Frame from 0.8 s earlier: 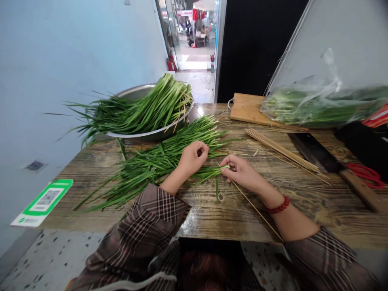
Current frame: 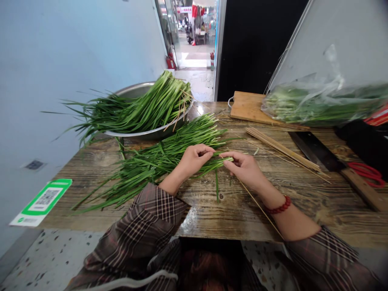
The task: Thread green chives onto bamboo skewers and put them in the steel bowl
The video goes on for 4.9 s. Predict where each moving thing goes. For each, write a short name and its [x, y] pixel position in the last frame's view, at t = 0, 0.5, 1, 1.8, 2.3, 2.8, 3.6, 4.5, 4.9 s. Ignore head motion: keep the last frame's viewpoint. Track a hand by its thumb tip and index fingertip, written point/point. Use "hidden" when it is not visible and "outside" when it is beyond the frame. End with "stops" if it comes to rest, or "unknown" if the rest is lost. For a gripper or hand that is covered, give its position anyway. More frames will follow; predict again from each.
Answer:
right hand: [224, 163]/[219, 158] [224, 162]/[220, 158] [224, 162]/[222, 147] [222, 171]/[223, 166] [222, 167]/[219, 161] [225, 162]/[221, 158] [225, 162]/[220, 157] [223, 162]/[220, 158] [223, 162]/[221, 149]

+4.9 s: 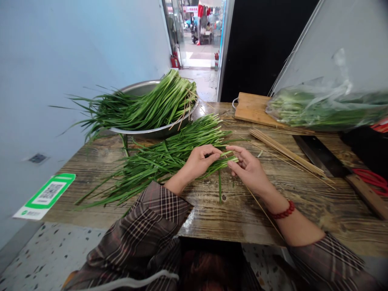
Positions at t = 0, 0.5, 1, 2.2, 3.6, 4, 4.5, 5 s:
bamboo skewer: [253, 196] [254, 197] [254, 193] [245, 196] stops
small bunch of green chives: [216, 166] [220, 162] [215, 150] [216, 166] [215, 166] [213, 169] stops
left hand: [220, 155]/[224, 158] [225, 158]/[226, 161] [220, 150]/[218, 156] [219, 154]/[218, 155] [216, 150]/[216, 154] [215, 150]/[216, 152] [216, 152]/[220, 151] [217, 153]/[219, 154]
right hand: [227, 163]/[226, 149] [227, 161]/[228, 155] [228, 163]/[228, 166] [226, 157]/[228, 161] [228, 158]/[223, 155] [227, 161]/[221, 154] stops

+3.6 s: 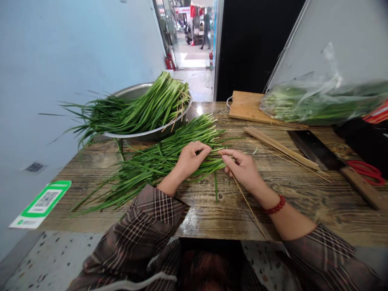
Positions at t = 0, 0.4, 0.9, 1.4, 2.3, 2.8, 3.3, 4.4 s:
right hand: [222, 158]/[218, 154] [222, 160]/[215, 154] [221, 160]/[215, 154] [221, 161]/[215, 154] [221, 161]/[215, 154] [222, 161]/[215, 154] [222, 162]/[215, 155] [222, 162]/[219, 144]

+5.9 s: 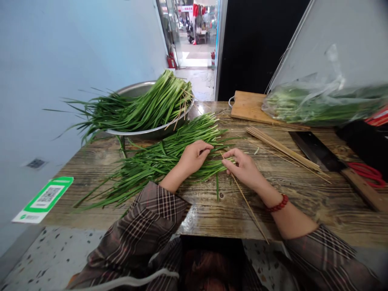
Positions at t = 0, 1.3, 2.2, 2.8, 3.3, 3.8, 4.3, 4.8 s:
green chive stalk: [215, 146] [219, 148] [220, 149] [220, 149] [220, 150] [220, 151] [222, 160] hidden
left hand: [210, 151]/[215, 151] [214, 152]/[216, 154] [218, 152]/[218, 152] [218, 152]/[218, 152] [217, 153]/[218, 153] [217, 154]/[219, 156] [218, 158]/[221, 160] [210, 156]/[213, 153]
right hand: [223, 161]/[224, 158] [224, 159]/[224, 156] [224, 161]/[218, 154] [224, 160]/[218, 153] [224, 161]/[218, 154] [223, 162]/[223, 145] [222, 162]/[226, 160] [222, 164]/[220, 159]

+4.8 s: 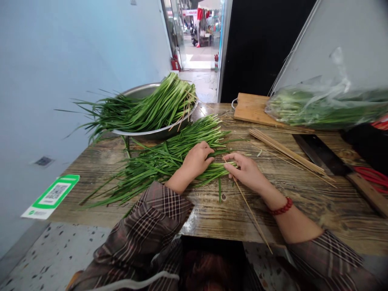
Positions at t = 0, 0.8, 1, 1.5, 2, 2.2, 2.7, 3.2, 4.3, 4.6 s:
bamboo skewer: [247, 204] [247, 203] [247, 204] [247, 204] [249, 208] [249, 208] [248, 199] [248, 195] [249, 198] [249, 200]
thin green chive leaf: hidden [211, 130] [211, 141] hidden hidden hidden hidden hidden hidden hidden
green chive stalk: hidden hidden hidden hidden hidden [219, 145] [221, 149] [220, 150] [224, 154] [227, 158]
left hand: [213, 158]/[216, 155] [210, 143]/[206, 143] [208, 146]/[205, 144] [206, 151]/[207, 151] [220, 149]/[218, 153] [213, 148]/[214, 151] [216, 152]/[218, 151] [219, 154]/[220, 154] [219, 157]/[223, 158] [220, 160]/[227, 162]
right hand: [225, 165]/[223, 161] [224, 164]/[222, 160] [225, 164]/[223, 159] [225, 165]/[222, 160] [225, 168]/[221, 163] [225, 167]/[221, 163] [227, 161]/[223, 156] [226, 163]/[221, 157] [226, 162]/[227, 147] [226, 162]/[226, 156]

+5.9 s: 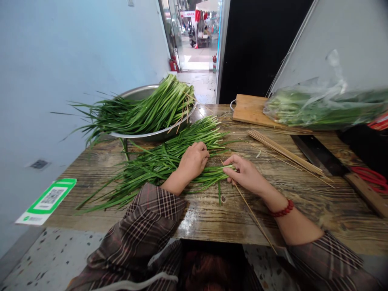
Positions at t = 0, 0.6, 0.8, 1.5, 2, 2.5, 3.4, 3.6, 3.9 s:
green chive stalk: hidden [213, 148] [213, 146] [194, 126] [210, 88] [219, 153] stops
left hand: [207, 158]/[208, 160] [211, 151]/[212, 149] [214, 148]/[213, 150] [194, 131]/[193, 129] [203, 100]/[208, 94] [216, 155]/[214, 158] [218, 157]/[218, 156] stops
right hand: [224, 170]/[224, 166] [224, 167]/[225, 164] [224, 167]/[225, 164] [224, 167]/[225, 164] [224, 168]/[225, 164] [225, 165]/[224, 162] [225, 165]/[220, 158] stops

